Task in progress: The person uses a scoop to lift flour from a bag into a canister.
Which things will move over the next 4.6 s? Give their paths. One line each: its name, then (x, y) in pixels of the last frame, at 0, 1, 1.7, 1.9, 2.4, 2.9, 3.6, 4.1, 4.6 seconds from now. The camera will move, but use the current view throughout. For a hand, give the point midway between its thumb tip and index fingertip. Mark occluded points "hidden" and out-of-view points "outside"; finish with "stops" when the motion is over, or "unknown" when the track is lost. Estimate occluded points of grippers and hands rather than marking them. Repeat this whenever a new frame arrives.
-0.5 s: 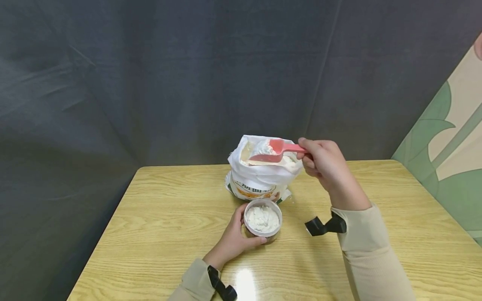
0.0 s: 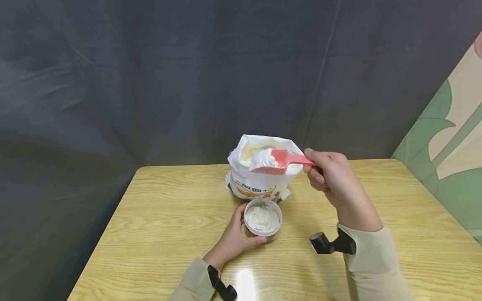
pink plastic scoop: (283, 161) (285, 191) (282, 202) (281, 204) (276, 208) (275, 209) (276, 207) (274, 208) (278, 209)
right hand: (310, 162) (311, 191) (307, 199) (303, 200) (297, 204) (292, 204) (293, 204) (286, 207) (290, 210)

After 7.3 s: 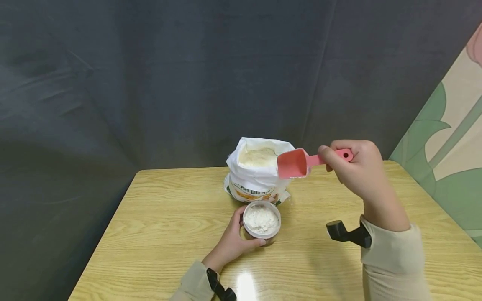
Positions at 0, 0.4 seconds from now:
pink plastic scoop: (306, 161) (297, 144)
right hand: (332, 159) (321, 143)

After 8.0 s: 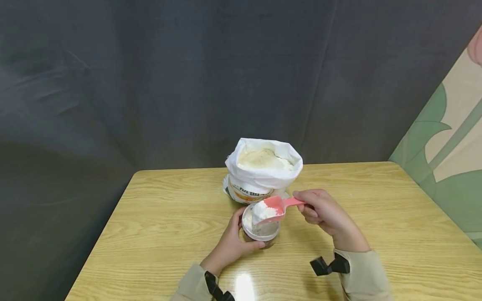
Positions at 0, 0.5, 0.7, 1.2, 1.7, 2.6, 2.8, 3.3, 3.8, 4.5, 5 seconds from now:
pink plastic scoop: (280, 206) (276, 210) (276, 210) (274, 211) (271, 214) (276, 212) (276, 213) (278, 211) (278, 209) (282, 209) (284, 207)
right hand: (305, 203) (295, 207) (293, 208) (291, 209) (286, 213) (291, 212) (292, 213) (295, 211) (296, 209) (302, 207) (305, 206)

